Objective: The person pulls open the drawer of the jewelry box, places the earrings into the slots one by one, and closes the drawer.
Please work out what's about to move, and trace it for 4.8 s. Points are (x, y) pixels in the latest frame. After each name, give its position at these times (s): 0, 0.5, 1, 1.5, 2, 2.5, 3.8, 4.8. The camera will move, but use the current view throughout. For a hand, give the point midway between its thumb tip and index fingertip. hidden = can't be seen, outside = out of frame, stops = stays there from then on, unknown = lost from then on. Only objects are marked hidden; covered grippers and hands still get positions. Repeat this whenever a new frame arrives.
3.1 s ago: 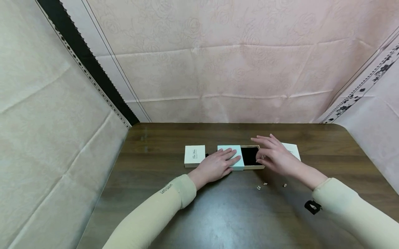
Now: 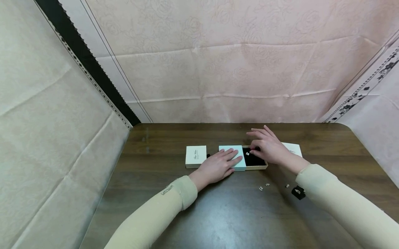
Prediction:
small silver stud earring: (261, 188) (261, 188) (261, 188) (261, 188) (260, 188) (261, 188) (262, 183) (261, 157)
right hand: (251, 152) (258, 160) (265, 176) (263, 186) (261, 188) (260, 187) (262, 182) (260, 156)

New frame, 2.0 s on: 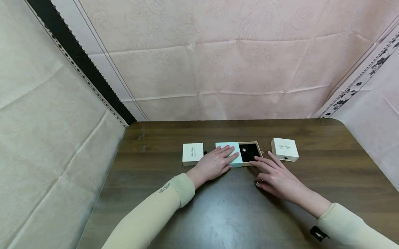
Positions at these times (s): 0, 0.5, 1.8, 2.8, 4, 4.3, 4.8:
small silver stud earring: (257, 184) (257, 184) (258, 179) (257, 153) (252, 149) stops
right hand: (257, 184) (256, 183) (258, 178) (256, 153) (250, 148) stops

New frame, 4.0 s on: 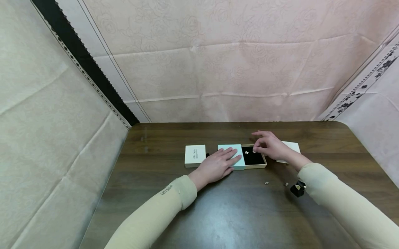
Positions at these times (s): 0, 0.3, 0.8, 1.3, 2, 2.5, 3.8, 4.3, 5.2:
right hand: (253, 150) (252, 152) (252, 153) (251, 151) (252, 151) (253, 151) (264, 151) (262, 154) (263, 156)

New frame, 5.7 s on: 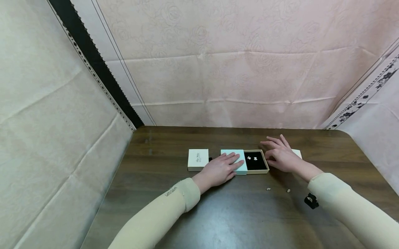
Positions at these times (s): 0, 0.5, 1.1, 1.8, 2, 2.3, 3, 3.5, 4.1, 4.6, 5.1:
black-lined drawer of light blue jewelry box: (256, 161) (254, 161) (250, 162) (249, 162) (248, 162) (247, 162) (246, 162) hidden hidden hidden hidden
right hand: (266, 162) (263, 162) (254, 162) (251, 162) (251, 162) (249, 162) (246, 162) (249, 160) (260, 158) (273, 157) (284, 157)

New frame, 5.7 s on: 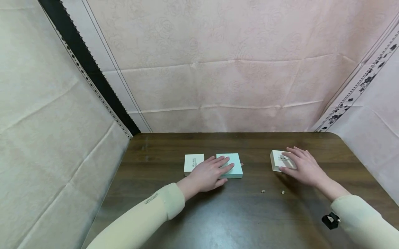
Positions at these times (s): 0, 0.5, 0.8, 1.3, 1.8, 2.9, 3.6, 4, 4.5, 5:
white jewelry box with lettering: (282, 161) (281, 161) (281, 160) (279, 160) (276, 161) (275, 159) (275, 159) (276, 158) (274, 159) (269, 163)
right hand: (280, 162) (277, 163) (275, 161) (271, 159) (269, 162) (274, 166) (279, 165) (275, 161) (270, 160) (266, 164)

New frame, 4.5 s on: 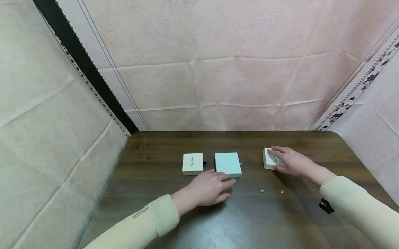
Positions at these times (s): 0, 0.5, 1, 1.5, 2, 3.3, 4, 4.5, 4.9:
white jewelry box with lettering: (274, 158) (268, 162) (264, 163) stops
left hand: (231, 188) (232, 189) (233, 190) (236, 189) (251, 183) (270, 173) (271, 170) stops
right hand: (270, 159) (265, 163) (261, 165) (261, 164) (275, 160) (281, 159) (278, 161) (276, 161) (275, 162)

